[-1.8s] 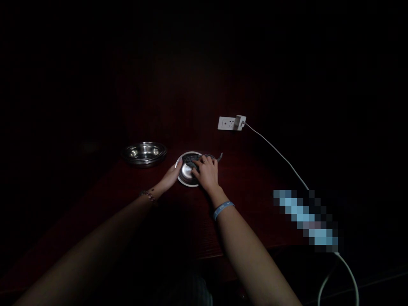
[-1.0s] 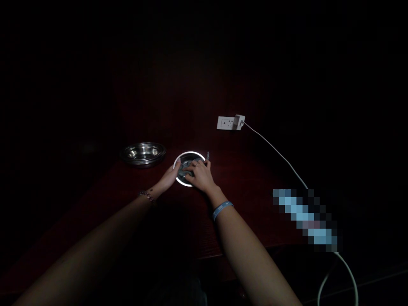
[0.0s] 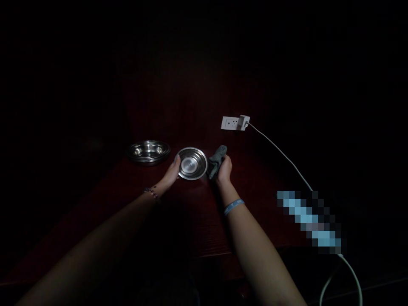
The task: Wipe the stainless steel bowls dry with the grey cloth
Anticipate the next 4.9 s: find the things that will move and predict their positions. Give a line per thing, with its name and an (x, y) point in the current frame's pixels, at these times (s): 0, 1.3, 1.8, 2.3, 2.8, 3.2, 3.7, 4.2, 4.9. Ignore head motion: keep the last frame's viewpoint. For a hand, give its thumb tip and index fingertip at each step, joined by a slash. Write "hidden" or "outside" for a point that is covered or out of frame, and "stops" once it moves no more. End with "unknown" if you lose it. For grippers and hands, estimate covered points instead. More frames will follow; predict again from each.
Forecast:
small stainless steel bowl: hidden (190, 162) (192, 164) (193, 165) (193, 164) (197, 162) stops
grey cloth: (216, 162) (203, 165) (206, 164) (207, 165) stops
right hand: (224, 152)/(219, 155) (195, 161)/(195, 164) (197, 161)/(198, 163) (199, 163)/(199, 163) unknown

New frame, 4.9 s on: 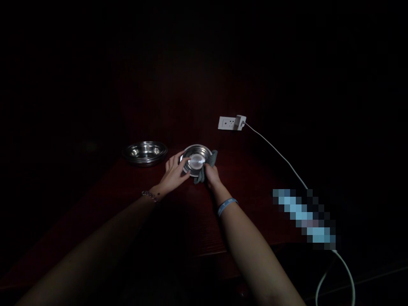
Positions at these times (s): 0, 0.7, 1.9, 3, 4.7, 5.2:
left hand: (189, 172)/(191, 160) (190, 171)/(191, 162) (188, 171)/(191, 165) (183, 176)/(195, 165) (198, 174)/(200, 172) (199, 165)/(199, 164)

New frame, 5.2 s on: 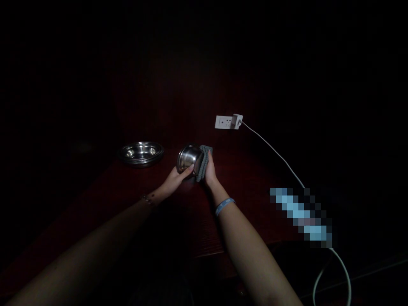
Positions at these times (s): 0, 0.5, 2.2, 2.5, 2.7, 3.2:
left hand: (196, 166)/(196, 164) (179, 154)/(185, 149) (192, 163)/(192, 157) (188, 160)/(190, 156) (179, 154)/(182, 149) (177, 154)/(178, 147)
right hand: (207, 148)/(195, 148) (204, 149)/(197, 149) (195, 151)/(192, 152) (203, 150)/(198, 154) (204, 152)/(196, 156) (206, 152)/(210, 155)

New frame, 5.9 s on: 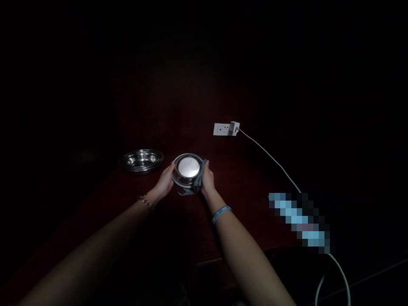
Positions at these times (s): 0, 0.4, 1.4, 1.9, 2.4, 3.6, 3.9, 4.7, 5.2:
left hand: (177, 160)/(180, 162) (176, 162)/(181, 163) (173, 161)/(180, 164) (177, 163)/(181, 162) (175, 159)/(179, 161) (179, 164)/(182, 165) (176, 161)/(179, 161) (185, 164)/(184, 163) (187, 171)/(183, 165)

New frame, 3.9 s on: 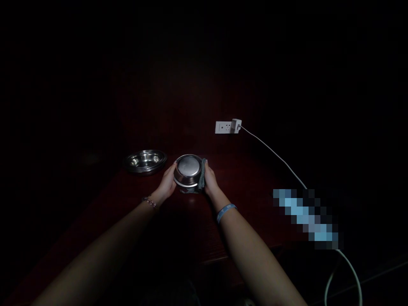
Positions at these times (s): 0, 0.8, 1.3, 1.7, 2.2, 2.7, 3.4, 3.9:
small stainless steel bowl: (188, 170) (193, 169) stops
left hand: (178, 161)/(182, 161) (187, 163)/(187, 163) (190, 170)/(186, 165) stops
right hand: (204, 158)/(197, 162) (211, 157)/(203, 160) stops

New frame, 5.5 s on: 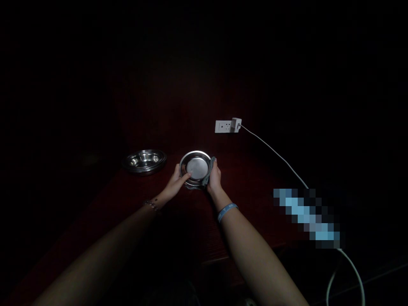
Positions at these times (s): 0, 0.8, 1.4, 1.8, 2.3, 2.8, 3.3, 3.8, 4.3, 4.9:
small stainless steel bowl: (196, 168) (196, 169) (193, 168) (188, 171) stops
grey cloth: (208, 175) (207, 175) (205, 175) (200, 175) (194, 166) (191, 164) (188, 169) (189, 167) (187, 166) (188, 170)
left hand: (192, 170)/(187, 166) (192, 172)/(187, 167) (180, 158)/(184, 161) (175, 158)/(178, 163) (172, 159)/(176, 162) (178, 162)/(180, 164) (180, 159)/(181, 165) (174, 158)/(177, 164) stops
right hand: (214, 155)/(206, 161) (214, 154)/(206, 161) (210, 155)/(203, 161) (206, 155)/(198, 159) (194, 162)/(193, 152) (176, 177)/(163, 166) (180, 169)/(177, 161) (188, 165)/(184, 156) (178, 173)/(173, 161) (190, 164)/(187, 155)

